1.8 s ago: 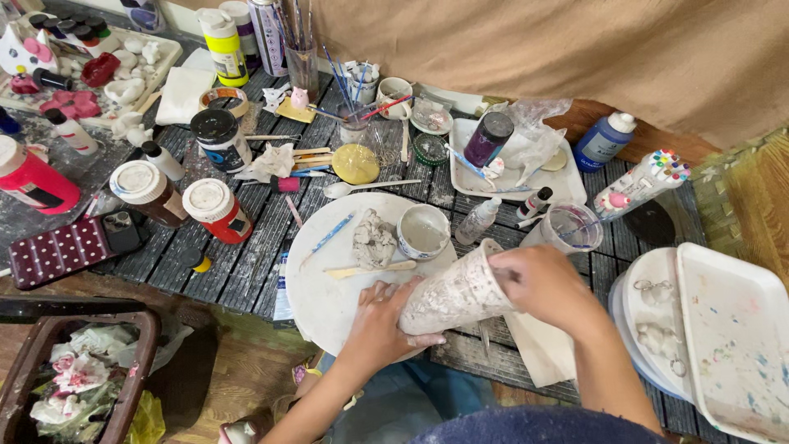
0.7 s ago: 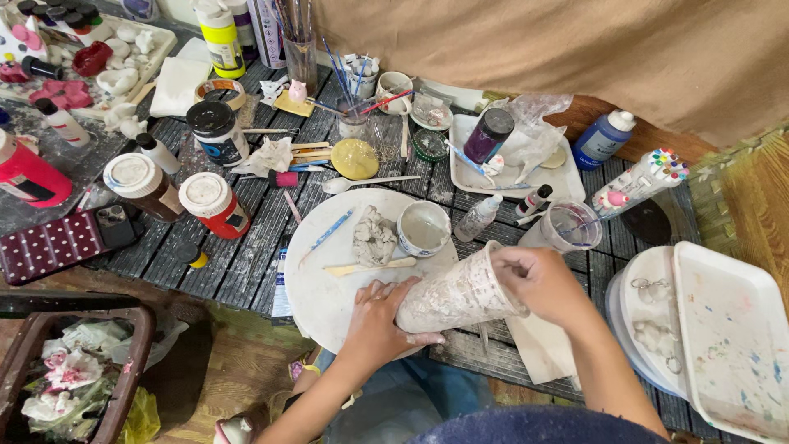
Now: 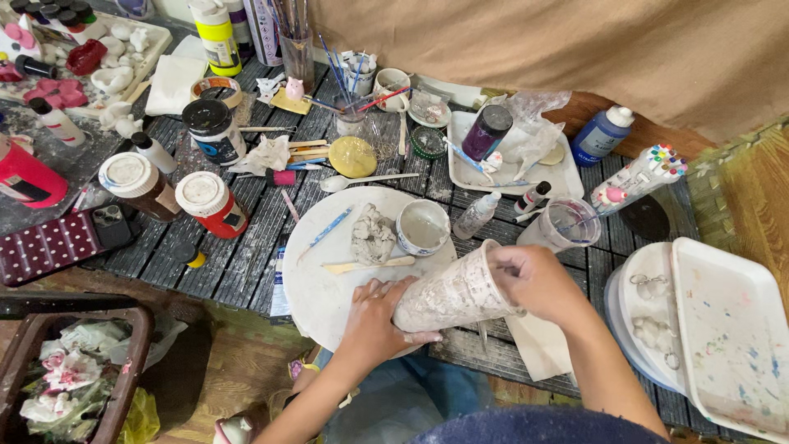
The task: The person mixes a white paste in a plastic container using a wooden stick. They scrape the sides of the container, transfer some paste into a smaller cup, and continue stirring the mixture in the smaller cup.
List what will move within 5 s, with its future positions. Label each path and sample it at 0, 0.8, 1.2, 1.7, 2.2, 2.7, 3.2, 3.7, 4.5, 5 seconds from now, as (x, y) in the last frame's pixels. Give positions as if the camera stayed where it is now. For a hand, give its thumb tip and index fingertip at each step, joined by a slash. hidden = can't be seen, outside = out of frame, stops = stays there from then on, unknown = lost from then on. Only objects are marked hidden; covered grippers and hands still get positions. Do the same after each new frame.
large paste-smeared plastic container: (454, 292) (453, 296) (452, 298) (449, 298) (451, 300) (389, 285) (371, 270) (363, 274) (349, 277) (353, 274)
wooden stirring stick: hidden (501, 286) (499, 287) (503, 289) (507, 291) (479, 284) (492, 290) (471, 308) (457, 320) (457, 320)
left hand: (437, 343)/(411, 278) (433, 347)/(411, 282) (431, 347)/(410, 283) (428, 347)/(409, 286) (423, 350)/(406, 286) (370, 320)/(362, 260) (339, 300)/(335, 243) (324, 297)/(329, 235) (308, 287)/(313, 227) (321, 294)/(319, 234)
right hand: (490, 274)/(483, 272) (487, 293)/(478, 286) (483, 293)/(480, 285) (489, 301)/(487, 295) (485, 295)/(476, 285) (542, 298)/(541, 282) (535, 311)/(539, 297) (512, 323)/(514, 308) (501, 333)/(502, 319) (502, 331)/(503, 319)

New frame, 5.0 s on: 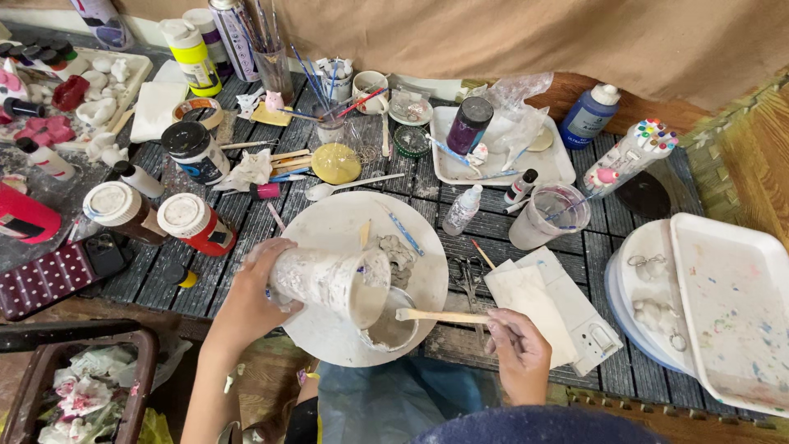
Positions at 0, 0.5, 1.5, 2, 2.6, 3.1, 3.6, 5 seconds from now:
large paste-smeared plastic container: (330, 281) (283, 238) stops
wooden stirring stick: (446, 317) (441, 319) (419, 342) (424, 328) (412, 329) (418, 317) (409, 337) (410, 326)
left hand: (302, 304)/(294, 243) (324, 288)/(299, 247) (401, 354)/(344, 290) (402, 356)/(357, 293) (402, 355)/(355, 292) (403, 358)/(358, 292) (400, 357)/(361, 291) (380, 346)/(375, 325)
right hand: (492, 324)/(493, 311) (497, 317)/(493, 313) (481, 346)/(474, 340) (480, 334)/(479, 325) (435, 327)/(433, 320) (432, 316)/(429, 309) (433, 337)/(429, 335) (446, 325)/(427, 314)

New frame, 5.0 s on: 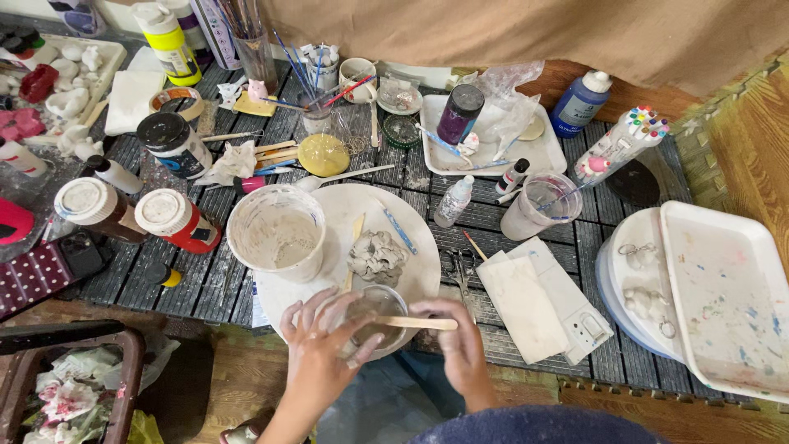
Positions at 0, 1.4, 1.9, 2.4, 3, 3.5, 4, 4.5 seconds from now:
wooden stirring stick: (407, 322) (390, 341) stops
small cup of grey paste: (375, 321) (359, 328) (359, 328) (359, 328) (359, 328) (359, 328) (359, 328) (351, 327)
lump of grey clay: (377, 258) (382, 265) (380, 275) (381, 271) (371, 266) stops
left hand: (377, 343)/(371, 322) (385, 281)/(386, 237) (384, 288)/(389, 252) (374, 288)/(386, 267) (330, 295)/(332, 277) (336, 317)/(337, 304) (344, 325)/(338, 305) (364, 371)/(336, 285)
right hand: (443, 321)/(424, 309) (399, 274)/(397, 257) (401, 273)/(399, 263) (420, 278)/(414, 265) (430, 254)/(427, 243) (388, 291)/(386, 285) (369, 302)/(363, 291) (398, 365)/(389, 320)

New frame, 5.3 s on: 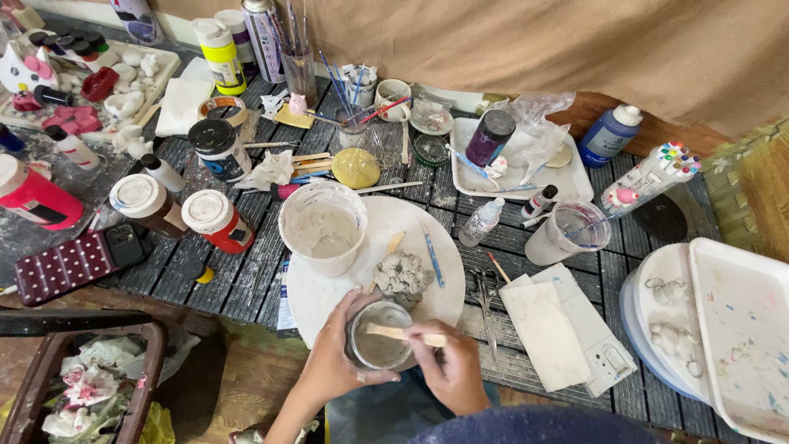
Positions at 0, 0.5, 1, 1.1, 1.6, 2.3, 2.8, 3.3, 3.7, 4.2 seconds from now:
wooden stirring stick: (406, 334) (421, 329) (416, 331) (410, 336) (397, 348) (414, 345) (418, 339) (422, 335) (417, 351) (417, 347)
right hand: (416, 337)/(412, 332) (435, 328)/(429, 329) (428, 328)/(421, 331) (423, 335)/(416, 335) (420, 365)/(406, 362) (429, 343)/(417, 355) (431, 338)/(420, 348) (433, 330)/(424, 338) (426, 336)/(419, 356) (422, 328)/(417, 349)

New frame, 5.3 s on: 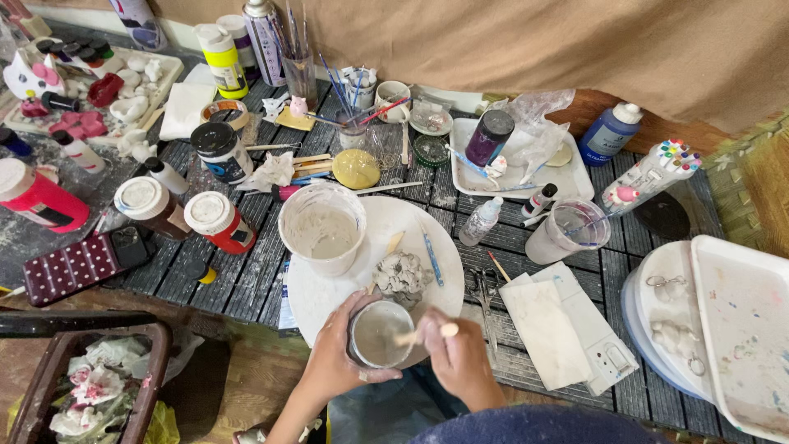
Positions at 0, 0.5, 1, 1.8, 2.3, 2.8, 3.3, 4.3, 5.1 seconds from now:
wooden stirring stick: (423, 335) (421, 335) (420, 334) (367, 301) (374, 303) (394, 303) (389, 300) (387, 305) (385, 312)
small cup of grey paste: (381, 335) (381, 335) (381, 336) (337, 324) (349, 327) (378, 332) (366, 330) (364, 330) (355, 330)
left hand: (399, 380)/(359, 288) (398, 379)/(359, 289) (399, 378)/(360, 289) (371, 341)/(300, 304) (386, 350)/(312, 307) (400, 365)/(337, 308) (387, 366)/(331, 304) (380, 364)/(328, 303) (367, 360)/(315, 298)
right hand: (426, 317)/(421, 339) (422, 316)/(421, 338) (422, 312)/(419, 333) (397, 305)/(397, 277) (417, 286)/(414, 278) (421, 304)/(413, 293) (387, 323)/(380, 311) (425, 286)/(431, 255) (439, 290)/(437, 254)

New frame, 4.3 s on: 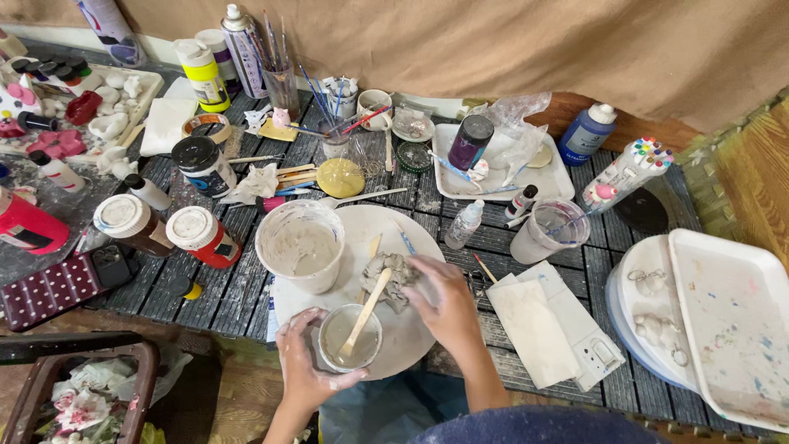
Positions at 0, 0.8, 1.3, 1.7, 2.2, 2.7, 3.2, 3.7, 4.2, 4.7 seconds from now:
left hand: (367, 371)/(313, 313) (354, 368)/(299, 308) (356, 370)/(304, 311) (356, 370)/(304, 311) (354, 354)/(335, 321) (344, 331)/(340, 320) (345, 338)/(337, 330) (342, 338)/(339, 325) (356, 341)/(349, 329) (336, 341)/(336, 327)
right hand: (408, 291)/(413, 260) (422, 295)/(419, 259) (424, 289)/(423, 283) (436, 277)/(432, 272) (395, 316)/(393, 299) (370, 327)/(369, 319) (370, 316)/(356, 308) (367, 313)/(362, 305) (365, 319)/(360, 318) (354, 333)/(357, 320)

